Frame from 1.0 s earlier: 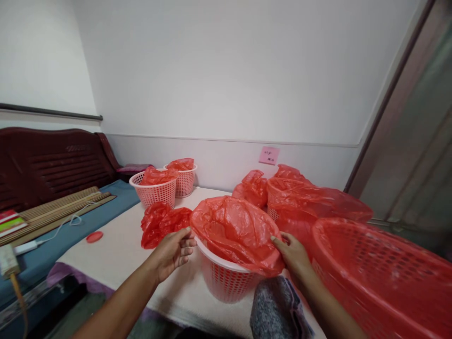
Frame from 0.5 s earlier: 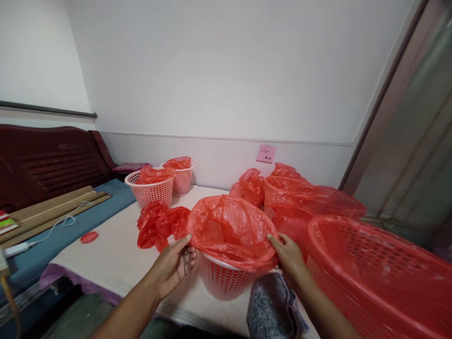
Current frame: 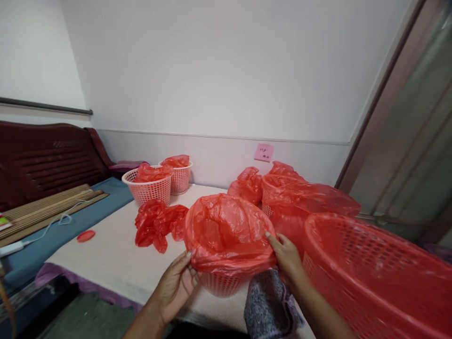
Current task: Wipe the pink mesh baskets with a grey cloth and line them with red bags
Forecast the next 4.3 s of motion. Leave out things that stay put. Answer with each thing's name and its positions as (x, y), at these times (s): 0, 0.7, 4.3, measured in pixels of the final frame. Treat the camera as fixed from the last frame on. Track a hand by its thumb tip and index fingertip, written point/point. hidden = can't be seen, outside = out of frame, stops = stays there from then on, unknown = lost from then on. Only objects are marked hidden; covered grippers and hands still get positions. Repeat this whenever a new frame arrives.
pink mesh basket: (227, 254) (229, 252) (215, 298)
red plastic liner bag: (230, 232) (230, 228) (218, 275)
left hand: (194, 254)/(194, 249) (202, 251)/(202, 247) outside/(220, 335)
right hand: (265, 231)/(265, 237) (272, 249)/(269, 257) outside/(270, 337)

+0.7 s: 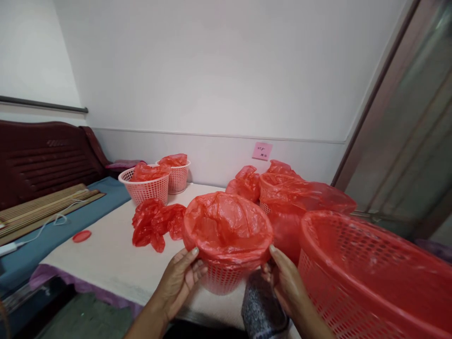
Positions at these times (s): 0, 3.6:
pink mesh basket: (226, 250) (212, 296)
red plastic liner bag: (227, 227) (215, 274)
left hand: (199, 250)/(199, 246) outside/(217, 333)
right hand: (269, 247)/(266, 255) outside/(266, 334)

